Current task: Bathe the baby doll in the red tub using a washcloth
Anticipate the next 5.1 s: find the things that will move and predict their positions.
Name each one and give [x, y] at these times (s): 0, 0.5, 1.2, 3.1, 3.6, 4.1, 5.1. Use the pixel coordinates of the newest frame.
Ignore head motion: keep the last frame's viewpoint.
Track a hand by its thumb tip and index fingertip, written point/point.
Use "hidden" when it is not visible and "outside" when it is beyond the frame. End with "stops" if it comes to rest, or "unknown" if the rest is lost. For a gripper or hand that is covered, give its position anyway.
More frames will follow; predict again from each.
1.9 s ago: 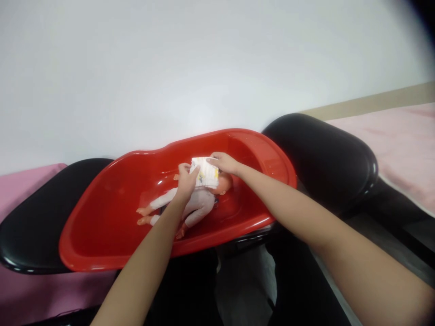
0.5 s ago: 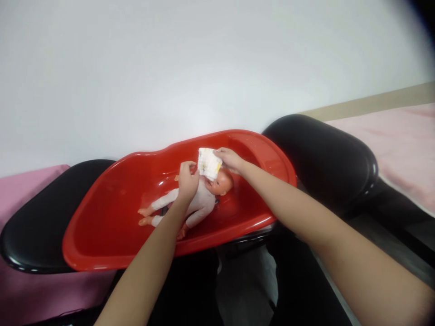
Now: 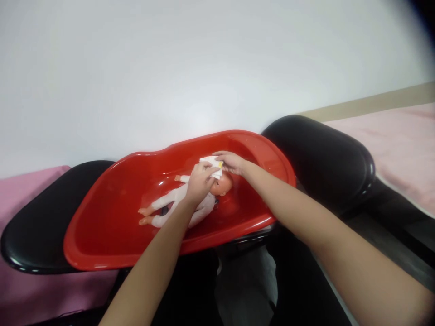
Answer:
white patterned washcloth: [213, 167] [203, 177] [204, 184] [199, 178] [196, 178] [194, 176] [198, 174]
left hand: [212, 177]/[219, 171] [200, 174]/[196, 176] [194, 174]/[188, 176] [193, 172]/[191, 172] [196, 174]/[198, 172] unknown
right hand: [216, 160]/[212, 156] [209, 166]/[209, 164] [206, 173]/[204, 173] [206, 179]/[208, 179] [206, 176]/[206, 176] [201, 181]/[201, 181] [206, 170]/[201, 172]

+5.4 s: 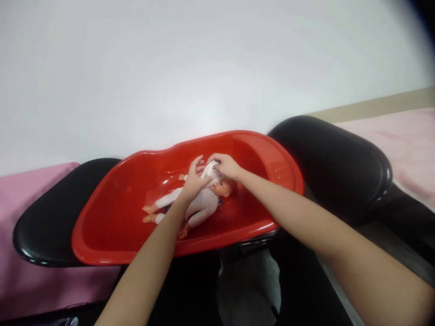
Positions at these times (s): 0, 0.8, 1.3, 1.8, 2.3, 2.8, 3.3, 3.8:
white patterned washcloth: [211, 171] [207, 172] [204, 170] [202, 169] [205, 171] stops
left hand: [212, 177]/[202, 158] [199, 171]/[200, 168] [197, 170]/[197, 170] [196, 170]/[194, 169] [201, 170]/[199, 167] [199, 168]/[196, 167] [198, 169]/[197, 167] [196, 170]/[196, 165]
right hand: [215, 167]/[208, 164] [216, 167]/[210, 163] [206, 169]/[207, 169] [206, 164]/[207, 170] [211, 163]/[209, 164] [210, 165]/[209, 165] [207, 175]/[208, 170] [207, 170]/[209, 173]

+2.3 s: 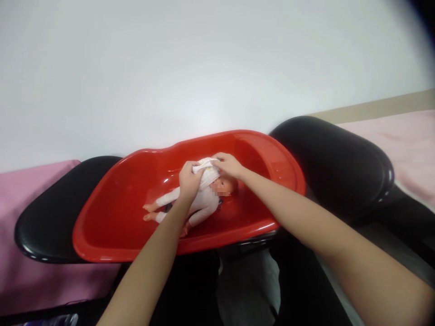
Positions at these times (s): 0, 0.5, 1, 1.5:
right hand: [212, 162]/[210, 163] [211, 164]/[210, 164] [208, 174]/[209, 169] [209, 169]/[210, 172]

